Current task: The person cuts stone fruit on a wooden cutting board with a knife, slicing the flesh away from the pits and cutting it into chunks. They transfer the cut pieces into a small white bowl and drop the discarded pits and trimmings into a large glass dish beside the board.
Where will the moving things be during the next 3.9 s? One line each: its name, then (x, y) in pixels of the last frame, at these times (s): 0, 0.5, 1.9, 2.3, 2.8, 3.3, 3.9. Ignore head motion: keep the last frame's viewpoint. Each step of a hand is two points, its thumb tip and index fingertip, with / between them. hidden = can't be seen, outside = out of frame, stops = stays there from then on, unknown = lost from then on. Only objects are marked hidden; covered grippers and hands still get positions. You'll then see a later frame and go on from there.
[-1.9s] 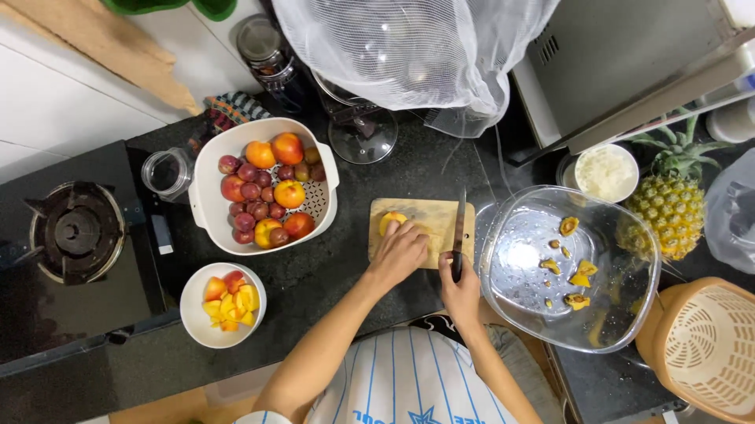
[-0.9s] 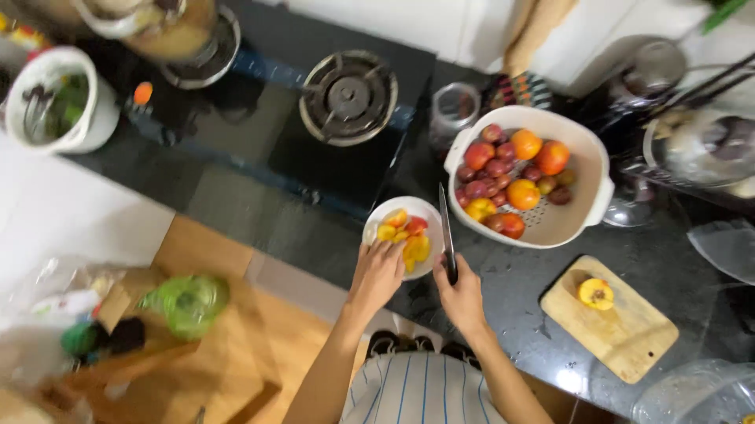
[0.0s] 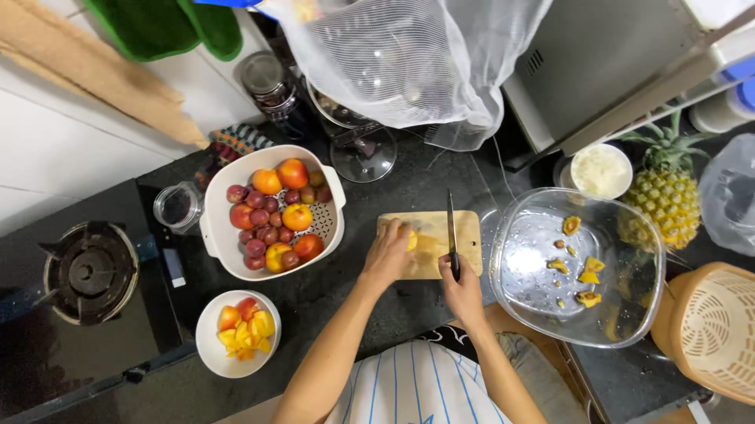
black-handled knife: (452, 236) (451, 255) (429, 262) (423, 261) (417, 257) (414, 262) (427, 256)
nectarine half with pit: (408, 239) (420, 246) (403, 246) (402, 247) (401, 247) (394, 246) (399, 254)
left hand: (412, 258)/(409, 221) (430, 261)/(419, 235) (412, 263)/(400, 233) (411, 264)/(397, 235) (405, 260)/(395, 238) (399, 256)/(390, 237) (395, 266)/(398, 237)
right hand: (443, 261)/(444, 263) (449, 280)/(451, 281) (435, 283)/(437, 286) (431, 288)/(437, 289) (422, 282)/(431, 283) (421, 293)/(430, 294) (430, 283)/(438, 287)

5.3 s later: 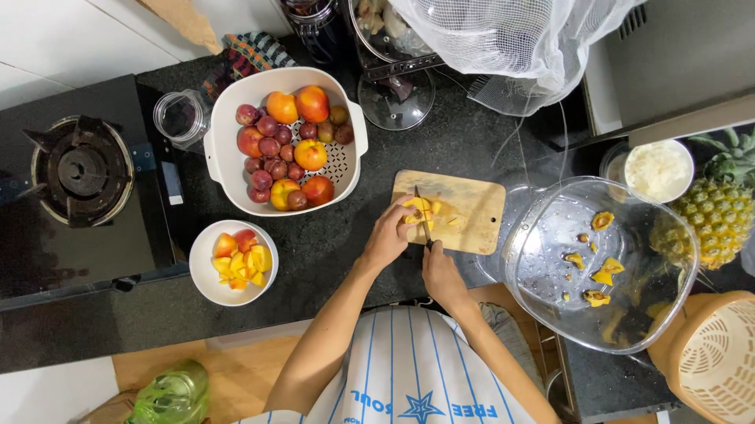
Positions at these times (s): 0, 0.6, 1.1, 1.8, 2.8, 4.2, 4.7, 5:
black-handled knife: (423, 220) (445, 223) (425, 227) (421, 231) (437, 220) (417, 235) (423, 233) (423, 230)
right hand: (425, 252)/(434, 255) (444, 253)/(453, 254) (423, 259)/(431, 262) (419, 266)/(428, 271) (431, 253)/(439, 257) (418, 265)/(428, 268) (419, 260)/(422, 270) (434, 255)/(431, 268)

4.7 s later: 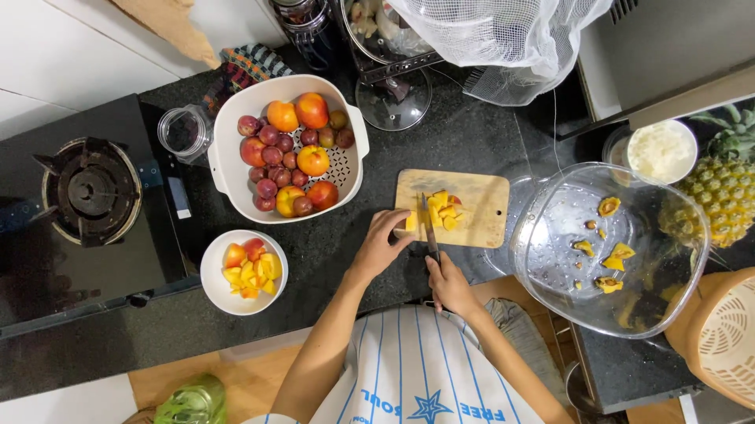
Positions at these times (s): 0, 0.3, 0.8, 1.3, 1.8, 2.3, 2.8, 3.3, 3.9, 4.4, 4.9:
black-handled knife: (429, 232) (429, 229) (449, 224) (442, 225) (471, 222) (408, 251) (253, 272) (475, 201) (480, 182) (473, 182) (280, 219)
nectarine half with pit: (410, 221) (411, 219) (414, 224) (576, 249) (582, 244) stops
pile of nectarine chunks: (445, 211) (445, 211) (445, 211) (445, 211) (445, 211) (445, 211) (445, 211) (445, 211) (459, 208) (439, 212) (282, 249)
left hand: (410, 234)/(409, 211) (412, 231)/(405, 209) (423, 239)/(414, 215) (585, 268)/(590, 247) (450, 228)/(443, 214) (382, 246)/(393, 230) (224, 290)/(206, 278) (410, 248)/(396, 214) (461, 218)/(459, 187) (449, 224)/(438, 197) (273, 270)/(244, 255)
right hand: (427, 260)/(431, 269) (442, 253)/(440, 267) (453, 251)/(449, 266) (446, 255)/(449, 248) (479, 253)/(486, 245) (416, 271)/(426, 260) (280, 286)/(287, 277) (457, 224)/(461, 229) (472, 200)/(471, 197) (451, 209)/(442, 204) (278, 260)/(276, 245)

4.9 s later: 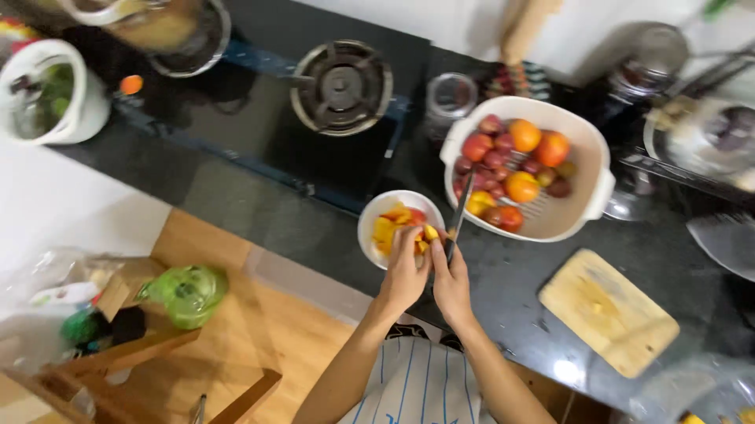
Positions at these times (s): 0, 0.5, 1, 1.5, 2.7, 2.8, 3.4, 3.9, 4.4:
black-handled knife: (460, 214) (555, 265) (642, 314) (466, 238) (630, 337) (650, 345) (610, 343) (606, 338) (605, 337)
pile of nectarine chunks: (425, 237) (379, 241) stops
yellow-red nectarine: (521, 187) (521, 187) (521, 187) (521, 187) (550, 199) (595, 240) (597, 310) (588, 309) (589, 306)
left hand: (433, 251)/(422, 224) (483, 283)/(482, 268) (569, 300)/(571, 295) (424, 261)/(420, 248) (547, 217)/(550, 176) (590, 256)/(601, 217) (591, 331)/(612, 296) (586, 328)/(604, 293) (587, 331)/(605, 293)
right hand: (438, 246)/(435, 232) (523, 284)/(514, 273) (603, 324)/(596, 315) (456, 272)/(445, 269) (591, 354)/(574, 348) (609, 363)/(591, 357) (593, 369)/(590, 376) stops

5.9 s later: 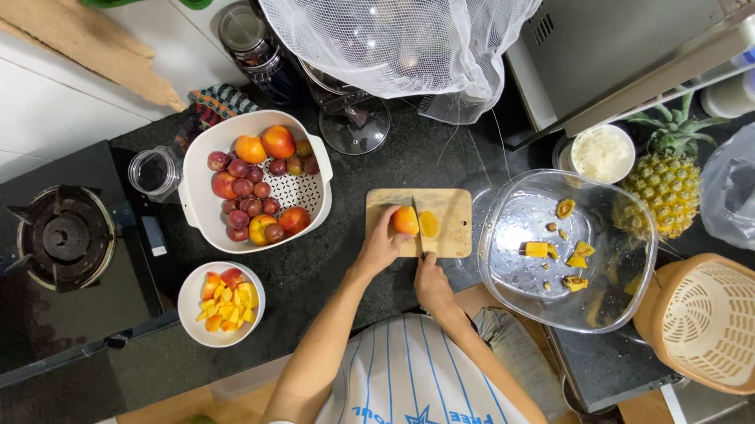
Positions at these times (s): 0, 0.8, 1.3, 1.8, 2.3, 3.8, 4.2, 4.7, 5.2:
black-handled knife: (419, 233) (421, 234) (422, 237) (452, 242) (470, 252) (445, 234) (442, 235) stops
round nectarine slice: (429, 224) (429, 224) (429, 224) (429, 224) (448, 212) (438, 222) stops
left hand: (407, 234)/(398, 206) (400, 246)/(390, 208) (389, 241)/(390, 208) (408, 245)/(402, 208) (439, 218)/(448, 202) (430, 228)/(433, 215) (427, 227)/(424, 218) (427, 226)/(423, 220) (421, 215)/(423, 218)
right hand: (420, 261)/(427, 260) (421, 264)/(427, 266) (424, 267)/(430, 272) (446, 273)/(450, 278) (462, 279)/(461, 287) (448, 261)/(455, 266) (445, 263)/(453, 267) (443, 265)/(452, 267) (438, 265)/(451, 262)

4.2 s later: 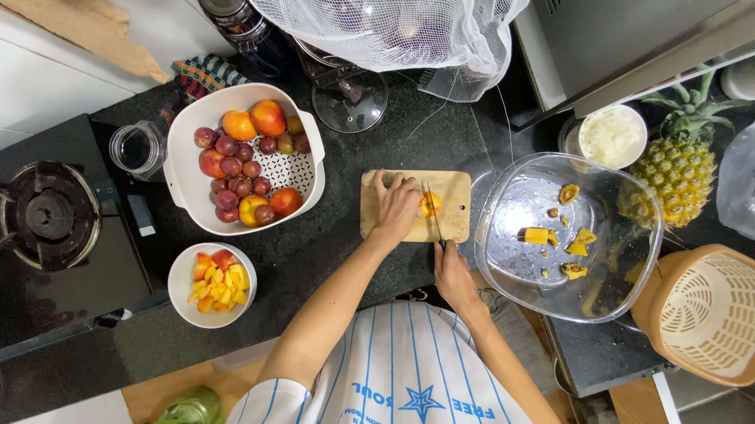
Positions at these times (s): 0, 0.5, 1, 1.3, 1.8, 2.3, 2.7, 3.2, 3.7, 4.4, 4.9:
black-handled knife: (434, 218) (434, 219) (429, 218) (437, 217) (446, 226) (449, 230) (446, 233) (444, 209) (435, 196) (420, 234) (412, 238)
round nectarine slice: (429, 205) (429, 205) (428, 206) (429, 204) (430, 206) (427, 206) (419, 233) (417, 225) (417, 221) (407, 225) (410, 226)
left hand: (419, 209)/(416, 200) (419, 208)/(415, 202) (414, 197)/(415, 200) (413, 197)/(420, 193) (422, 220)/(422, 196) (421, 217)/(423, 201) (422, 242)/(413, 240) (414, 235)/(409, 224) (397, 230)/(396, 186) (404, 249)/(400, 234) (403, 245)/(403, 230)
right hand: (436, 246)/(445, 251) (434, 249)/(444, 251) (430, 249)/(443, 246) (434, 246)/(439, 254) (440, 256)/(443, 268) (441, 261)/(441, 268) (439, 263)/(439, 272) (421, 234)/(426, 238) (415, 225)/(428, 230) (423, 262)/(430, 266) (418, 267)/(426, 273)

